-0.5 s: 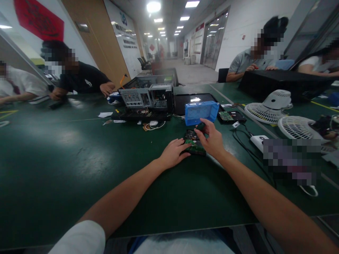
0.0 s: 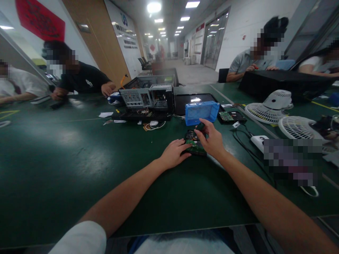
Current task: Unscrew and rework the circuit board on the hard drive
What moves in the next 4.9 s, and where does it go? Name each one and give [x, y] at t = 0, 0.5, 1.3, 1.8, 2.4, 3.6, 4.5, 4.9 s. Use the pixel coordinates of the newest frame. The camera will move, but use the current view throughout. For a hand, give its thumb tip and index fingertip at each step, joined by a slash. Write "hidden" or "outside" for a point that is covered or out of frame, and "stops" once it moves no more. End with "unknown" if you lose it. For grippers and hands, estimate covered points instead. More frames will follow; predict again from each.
left hand: [190, 154]/[191, 144] [190, 154]/[191, 145] [190, 154]/[192, 144] [190, 154]/[192, 145] [190, 154]/[192, 145] [190, 154]/[191, 145] [191, 155]/[194, 148] [195, 159]/[198, 152]

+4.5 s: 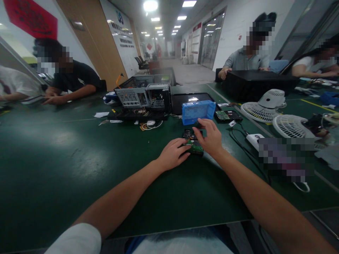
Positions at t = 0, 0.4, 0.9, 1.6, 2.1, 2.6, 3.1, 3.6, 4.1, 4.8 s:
left hand: [189, 154]/[192, 147] [192, 158]/[195, 151] [199, 164]/[199, 151] [198, 165]/[199, 152] [198, 164]/[199, 152] [198, 163]/[198, 151] [196, 163]/[196, 154] [195, 162]/[195, 155] stops

